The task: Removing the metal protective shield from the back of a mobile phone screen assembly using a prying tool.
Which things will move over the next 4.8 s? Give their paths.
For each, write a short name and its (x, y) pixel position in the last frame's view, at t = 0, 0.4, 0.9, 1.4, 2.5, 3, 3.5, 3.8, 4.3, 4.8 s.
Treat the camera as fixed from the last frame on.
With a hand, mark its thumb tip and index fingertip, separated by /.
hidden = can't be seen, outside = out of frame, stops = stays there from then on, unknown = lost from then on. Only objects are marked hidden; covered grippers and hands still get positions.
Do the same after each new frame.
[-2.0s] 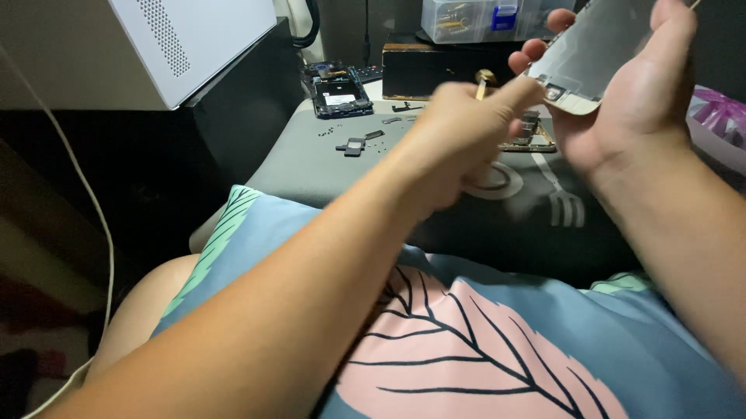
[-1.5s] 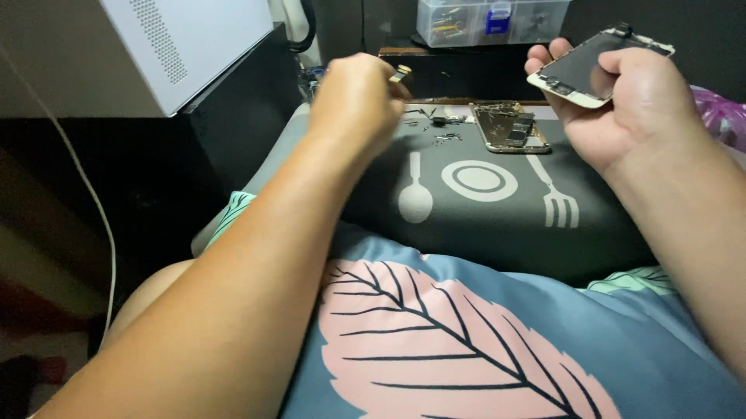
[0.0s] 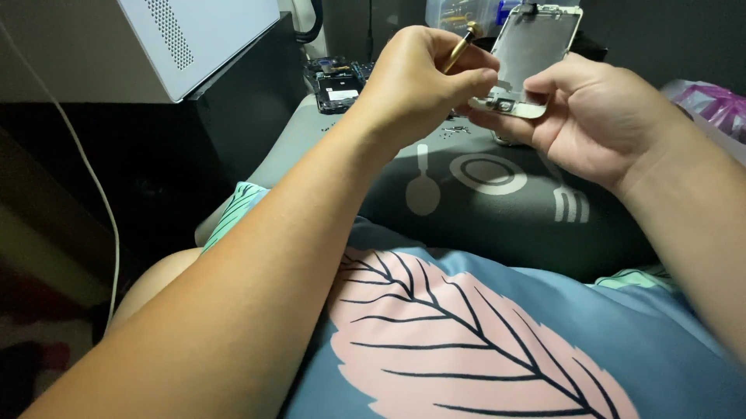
gold precision screwdriver: (452, 58) (453, 73) (451, 75) (452, 76) (452, 81) (455, 80) (457, 77) (449, 57) (400, 65) (361, 71)
left hand: (495, 78)/(500, 73) (496, 90)/(495, 87) (493, 91)/(492, 93) (492, 92)/(491, 95) (489, 96)/(486, 104) (489, 98)/(487, 106) (489, 97)/(487, 105) (477, 67)/(474, 75) (391, 6)/(424, 27) (366, 72)/(362, 64)
right hand: (524, 86)/(538, 78) (516, 88)/(499, 47) (513, 89)/(502, 55) (513, 91)/(495, 56) (513, 94)/(492, 53) (513, 94)/(493, 54) (498, 111)/(494, 63) (505, 105)/(500, 66) (515, 104)/(497, 68) (514, 109)/(537, 81)

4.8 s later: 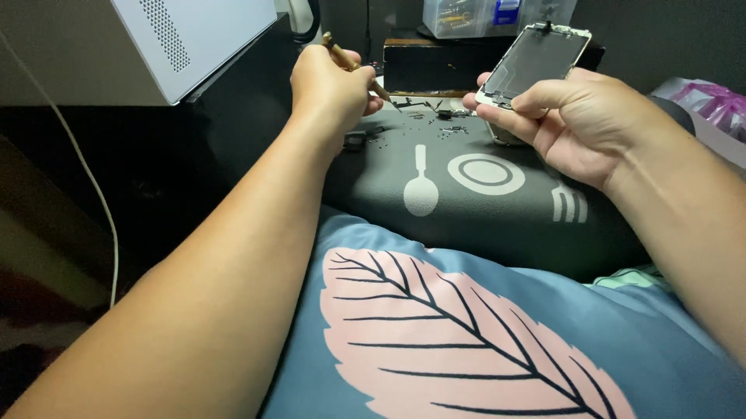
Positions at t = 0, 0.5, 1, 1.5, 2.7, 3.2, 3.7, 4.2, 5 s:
white phone screen assembly: (534, 68) (534, 66) (538, 62) (543, 62) stops
gold precision screwdriver: (359, 71) (372, 82) (406, 82) (413, 89) (413, 99) (414, 98) (416, 100) stops
left hand: (364, 72)/(360, 64) (380, 79)/(375, 76) (410, 74)/(407, 70) (414, 91)/(408, 71) (426, 83)/(420, 97) (426, 81)/(423, 97) (428, 84)/(423, 100) (426, 86)/(423, 103) (423, 92)/(418, 94)
right hand: (512, 108)/(534, 81) (512, 110)/(534, 83) (513, 105)/(539, 85) (517, 105)/(524, 83) (520, 104)/(512, 82) (522, 102)/(510, 83) (521, 103)/(525, 87) (521, 104)/(513, 84) (521, 106)/(524, 84)

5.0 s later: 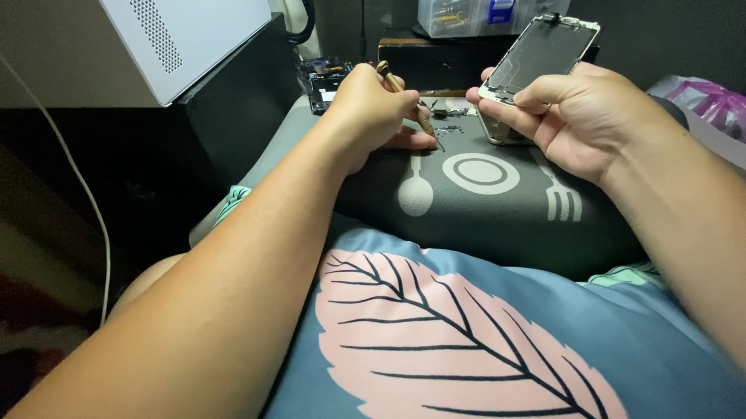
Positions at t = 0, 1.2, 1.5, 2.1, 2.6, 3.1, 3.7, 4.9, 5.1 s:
white phone screen assembly: (540, 61) (542, 60) (538, 63) (532, 65) (534, 64) (536, 63) (514, 69) (511, 73) (488, 85)
gold precision screwdriver: (410, 105) (401, 91) (407, 88) (408, 95) (402, 103) (406, 94) (417, 59) (400, 64) (392, 65)
left hand: (417, 93)/(412, 95) (408, 68)/(386, 68) (418, 64)/(412, 78) (422, 76)/(415, 93) (413, 82)/(387, 78) (434, 90)/(401, 80) (429, 40)/(422, 48) (420, 40)/(394, 46) (410, 44)/(383, 46)
right hand: (514, 106)/(518, 84) (516, 105)/(510, 79) (514, 107)/(512, 86) (510, 108)/(510, 85) (512, 109)/(533, 81) (514, 109)/(542, 77) (506, 100)/(491, 92) (499, 115)/(483, 100) (482, 140)/(464, 87)

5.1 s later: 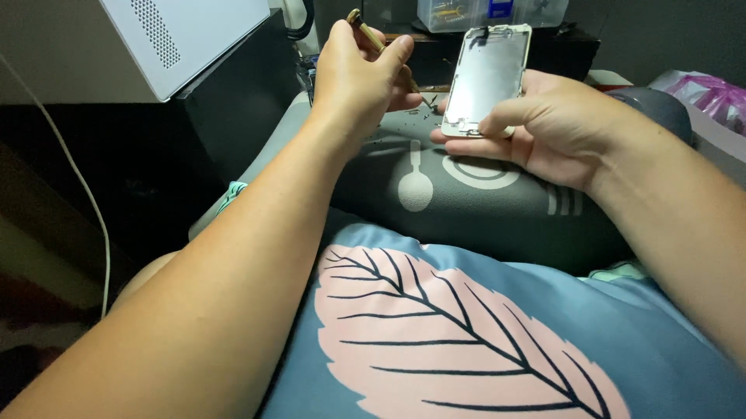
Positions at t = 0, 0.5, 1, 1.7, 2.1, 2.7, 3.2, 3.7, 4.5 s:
white phone screen assembly: (487, 79) (537, 53) (544, 50) stops
gold precision screwdriver: (390, 59) (404, 87) (426, 106) (429, 108) (429, 108) (430, 107) (418, 101) (416, 102) (414, 96)
left hand: (409, 37)/(382, 41) (422, 83)/(405, 71) (442, 102)/(432, 98) (447, 104)/(437, 103) (446, 104)/(437, 101) (447, 106)/(433, 89) (428, 110)/(418, 81) (429, 107)/(421, 86) (437, 87)/(426, 108)
right hand: (481, 135)/(464, 82) (514, 106)/(531, 57) (517, 101)/(537, 66) (516, 102)/(561, 51) (515, 102)/(543, 64) (516, 103)/(534, 62) (517, 100)/(564, 51) (518, 103)/(531, 65) (517, 101)/(569, 52)

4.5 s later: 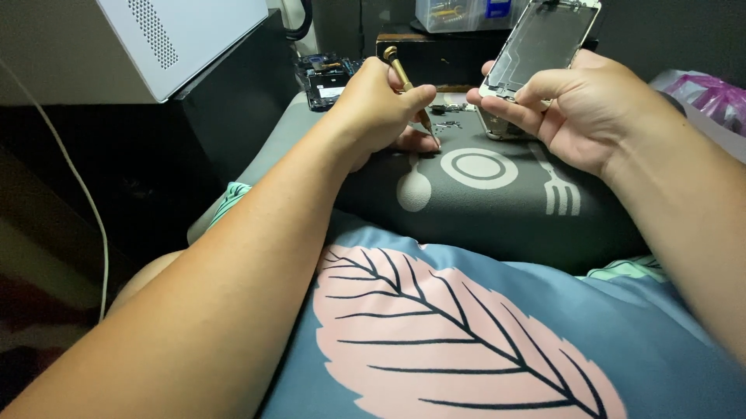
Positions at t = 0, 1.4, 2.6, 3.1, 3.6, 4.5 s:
white phone screen assembly: (542, 49) (542, 51) (516, 66) (512, 67) (509, 66) (506, 72)
gold precision screwdriver: (413, 97) (415, 101) (429, 35) (451, 42) (456, 46) (469, 50)
left hand: (435, 88)/(425, 109) (435, 93)/(423, 104) (442, 23)/(418, 28) (471, 40)/(453, 28) (477, 47)/(458, 30) (484, 15)/(476, 28)
right hand: (515, 101)/(566, 52) (516, 104)/(530, 60) (499, 110)/(514, 79) (493, 111)/(489, 75) (491, 113)/(485, 69) (490, 122)/(472, 74)

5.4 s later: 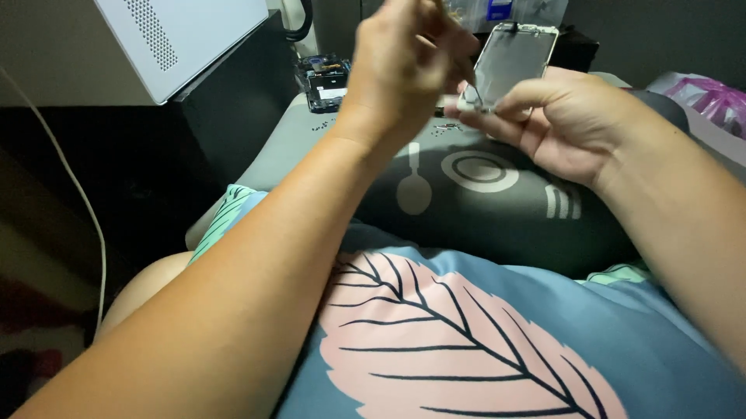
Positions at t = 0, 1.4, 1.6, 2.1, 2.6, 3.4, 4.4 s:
white phone screen assembly: (508, 70) (549, 73) (539, 119) (516, 157) (496, 167) stops
gold precision screwdriver: (455, 49) (362, 81) (366, 83) (375, 65) (404, 64) stops
left hand: (464, 31)/(458, 30) (361, 68)/(351, 39) (360, 73)/(354, 45) (378, 46)/(355, 30) (414, 36)/(383, 34) (415, 37)/(384, 36) (419, 36)/(389, 29)
right hand: (495, 111)/(487, 78) (577, 6)/(586, 23) (530, 57)/(518, 69) (484, 112)/(470, 103) (453, 117)/(444, 107) (452, 108)/(448, 109) (454, 108)/(453, 108)

